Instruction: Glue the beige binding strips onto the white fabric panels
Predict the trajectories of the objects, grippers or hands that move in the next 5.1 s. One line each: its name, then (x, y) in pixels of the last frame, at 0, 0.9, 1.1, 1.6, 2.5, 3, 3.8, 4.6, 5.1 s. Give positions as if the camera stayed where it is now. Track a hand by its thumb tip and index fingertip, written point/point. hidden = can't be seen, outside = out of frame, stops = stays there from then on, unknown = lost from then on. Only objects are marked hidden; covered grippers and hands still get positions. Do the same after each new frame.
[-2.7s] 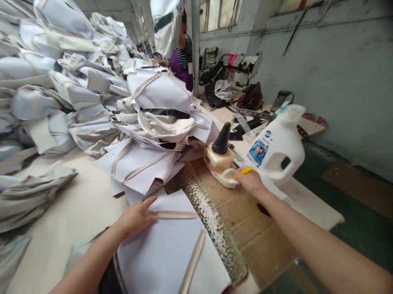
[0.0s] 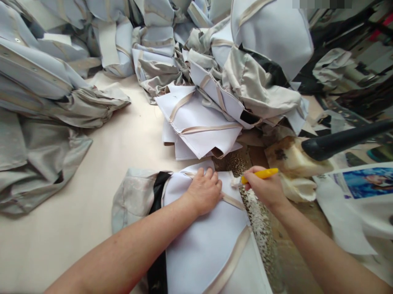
yellow-handled glue brush: (255, 176) (268, 198) (276, 213) (275, 216) (297, 241) outside outside (390, 291) outside
white fabric panel with beige strips: (200, 237) (198, 235) (200, 238) (198, 238) (196, 233) (197, 232) (197, 233) (227, 277) (224, 248)
left hand: (224, 195)/(219, 184) (225, 194)/(218, 185) (225, 194)/(219, 186) (225, 195)/(218, 187) (251, 272)/(242, 249) (250, 271)/(241, 250) (250, 270)/(242, 249) outside unknown
right hand: (245, 174)/(244, 179) (259, 195)/(257, 201) (260, 202)/(260, 211) (263, 208)/(263, 218) (277, 232)/(276, 244) (287, 280)/outside outside (368, 282)/(346, 255) outside

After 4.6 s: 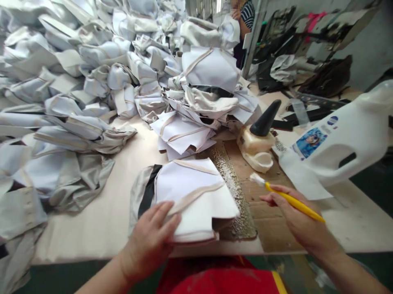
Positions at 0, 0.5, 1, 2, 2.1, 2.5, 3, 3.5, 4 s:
yellow-handled glue brush: (287, 198) (321, 201) (278, 178) (231, 153) (233, 155) (241, 164) (242, 165) (242, 168) (249, 172)
white fabric panel with beige strips: (184, 200) (194, 196) (200, 194) (196, 192) (197, 192) (196, 196) stops
right hand: (270, 194)/(271, 188) (304, 191)/(304, 194) unknown

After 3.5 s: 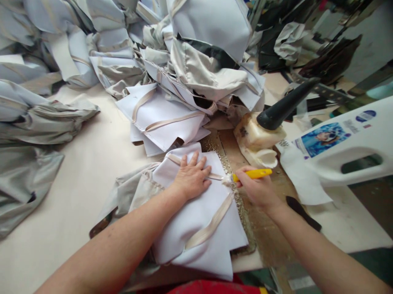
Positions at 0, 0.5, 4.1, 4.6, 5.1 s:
yellow-handled glue brush: (247, 175) (256, 180) hidden hidden (276, 226)
white fabric panel with beige strips: (187, 212) (185, 210) (28, 99) stops
white fabric panel with beige strips: (161, 118) (161, 118) (159, 115) (164, 158) (169, 209)
left hand: (211, 182)/(211, 170) (211, 182)/(212, 169) (133, 104)/(134, 102) unknown

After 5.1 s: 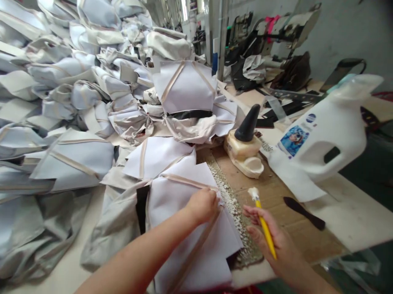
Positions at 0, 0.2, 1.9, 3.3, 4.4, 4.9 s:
yellow-handled glue brush: (263, 222) (296, 209) hidden (226, 177) (234, 187) (241, 207)
left hand: (218, 200)/(217, 204) (201, 190)/(201, 185) (207, 186)/(204, 175) (205, 202)/(208, 192) (216, 225)/(215, 211) (217, 235)/(218, 217)
right hand: (252, 228)/(250, 211) (285, 200)/(275, 195) unknown

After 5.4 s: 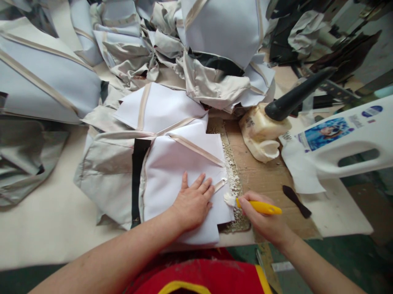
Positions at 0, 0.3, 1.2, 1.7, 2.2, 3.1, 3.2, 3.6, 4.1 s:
yellow-handled glue brush: (254, 205) (252, 196) (316, 229) (391, 248) (311, 196) (242, 151) (237, 140) (247, 155) (251, 158)
white fabric panel with beige strips: (172, 186) (172, 185) (173, 184) (181, 189) (191, 194) (189, 190) stops
left hand: (213, 203)/(216, 189) (213, 203)/(216, 189) (178, 237)/(186, 225) unknown
right hand: (242, 196)/(246, 209) (242, 191)/(244, 203) (293, 217)/(288, 228) (369, 228)/(347, 227) unknown

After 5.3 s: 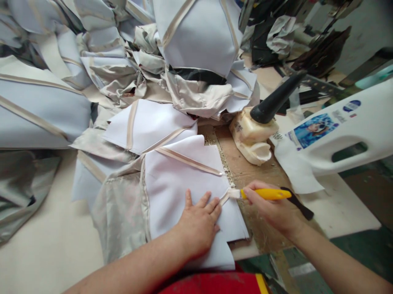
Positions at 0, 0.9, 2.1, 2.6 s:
yellow-handled glue brush: (259, 194) (251, 178) (274, 252) (282, 226)
right hand: (244, 187)/(248, 199) (238, 177)/(241, 186) (260, 239)/(265, 256) (262, 217)/(260, 226)

